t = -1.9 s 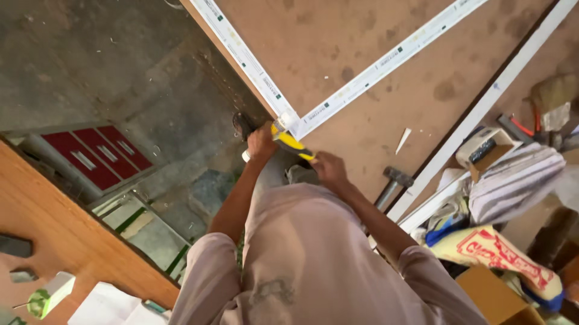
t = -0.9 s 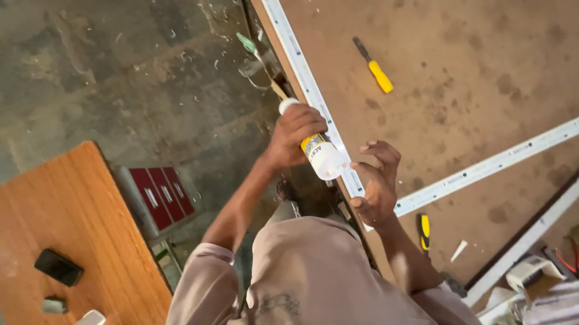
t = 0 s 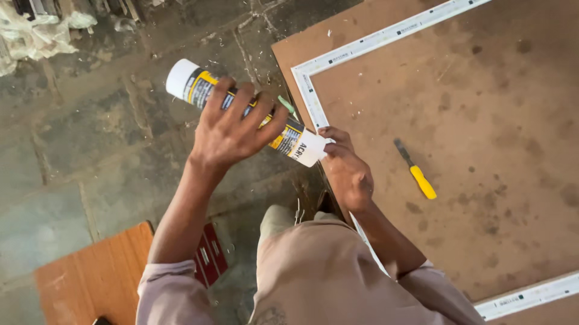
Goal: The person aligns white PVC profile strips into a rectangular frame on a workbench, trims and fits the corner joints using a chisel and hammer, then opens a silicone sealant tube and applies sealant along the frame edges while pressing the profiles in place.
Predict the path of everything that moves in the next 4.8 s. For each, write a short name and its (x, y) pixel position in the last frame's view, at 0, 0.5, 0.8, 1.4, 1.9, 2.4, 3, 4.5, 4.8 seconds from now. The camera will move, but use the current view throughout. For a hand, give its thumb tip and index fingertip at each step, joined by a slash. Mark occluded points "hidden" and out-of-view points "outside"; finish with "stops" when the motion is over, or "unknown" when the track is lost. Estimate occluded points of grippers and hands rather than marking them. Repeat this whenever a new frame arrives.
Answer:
white and yellow sealant tube: (246, 113) (193, 23) outside (288, 50) (300, 57) (297, 62) (299, 62) (295, 61) (295, 59)
left hand: (270, 116)/(277, 106) (222, 32)/(225, 19) outside (304, 60)/(300, 38) (309, 64)/(311, 48) (309, 71)/(309, 60) stops
right hand: (362, 176)/(323, 149) (305, 94)/(275, 80) (291, 66)/(261, 54) (300, 109)/(304, 96) (296, 97)/(304, 92) (295, 103)/(304, 96) (296, 105)/(305, 100) (289, 97)/(303, 98) (289, 101)/(304, 101)

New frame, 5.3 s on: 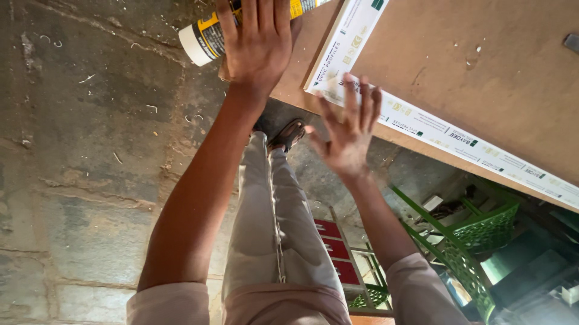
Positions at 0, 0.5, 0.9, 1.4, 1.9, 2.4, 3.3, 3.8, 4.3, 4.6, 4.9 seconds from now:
white and yellow sealant tube: (252, 18) (249, 19) (249, 19) (250, 19) (251, 19) (259, 7) (410, 321) outside (508, 289) (569, 294) (568, 254)
left hand: (294, 13)/outside (294, 13)/outside (294, 16)/outside (291, 15)/outside (292, 16)/outside (291, 5)/outside (403, 323)/(396, 262) outside/(468, 287) (477, 299)/(476, 265) (556, 305)/(565, 277) outside
right hand: (310, 121)/(321, 88) (322, 109)/(335, 76) (321, 115)/(337, 81) (313, 114)/(332, 83) (299, 123)/(312, 92) (298, 175)/(321, 147) outside/(449, 291) outside/(547, 304) outside/(554, 289) outside (576, 278)/outside

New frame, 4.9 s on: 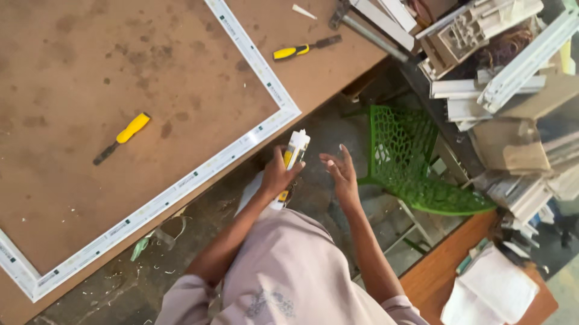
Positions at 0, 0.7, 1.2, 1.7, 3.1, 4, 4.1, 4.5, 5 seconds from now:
white and yellow sealant tube: (289, 169) (334, 65) (325, 75) (323, 80) (328, 71) (287, 155) (268, 173) (191, 261) outside
metal hammer with grey handle: (368, 33) (372, 10) (369, 72) (352, 93) (368, 83) (372, 45) stops
left hand: (306, 162)/(288, 145) (354, 69)/(351, 45) (344, 82)/(336, 63) (340, 87)/(331, 69) (349, 77)/(336, 60) (305, 149)/(280, 144) (289, 164)/(260, 163) (216, 240)/(176, 254) outside
right hand: (330, 163)/(341, 145) (352, 26)/outside (360, 83)/(363, 74) (347, 104)/(349, 102) (364, 88)/(366, 89) (333, 129)/(314, 112) (316, 146)/(294, 128) (236, 215)/(207, 212) (164, 264)/(133, 270)

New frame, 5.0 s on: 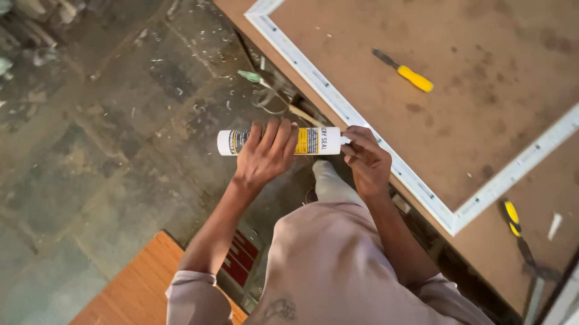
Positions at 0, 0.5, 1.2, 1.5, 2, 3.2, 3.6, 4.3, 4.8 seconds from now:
white and yellow sealant tube: (280, 142) (223, 53) outside outside outside (238, 5) stops
left hand: (291, 142)/(291, 122) (242, 60)/(232, 38) outside outside (227, 1)/outside (253, 18)/outside stops
right hand: (345, 159)/(346, 137) (292, 79)/(286, 51) (239, 22)/outside (244, 31)/(250, 12) (251, 43)/(259, 24) (263, 64)/(271, 40) (267, 62)/(271, 39) stops

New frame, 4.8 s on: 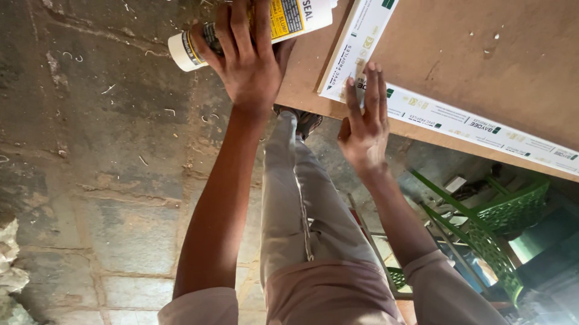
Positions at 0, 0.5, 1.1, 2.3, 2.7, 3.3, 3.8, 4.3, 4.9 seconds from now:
right hand: (364, 109)/(349, 78) (360, 110)/(345, 82) (366, 112)/(350, 78) (360, 115)/(343, 88) (358, 107)/(350, 77) (370, 109)/(356, 76) (361, 109)/(347, 79) (366, 113)/(355, 77) (339, 121)/(320, 100)

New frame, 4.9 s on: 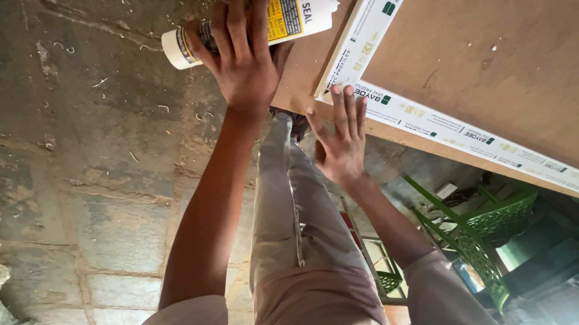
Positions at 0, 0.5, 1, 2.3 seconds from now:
right hand: (334, 126)/(315, 104) (324, 127)/(306, 101) (347, 116)/(382, 87) (396, 78)/(446, 56)

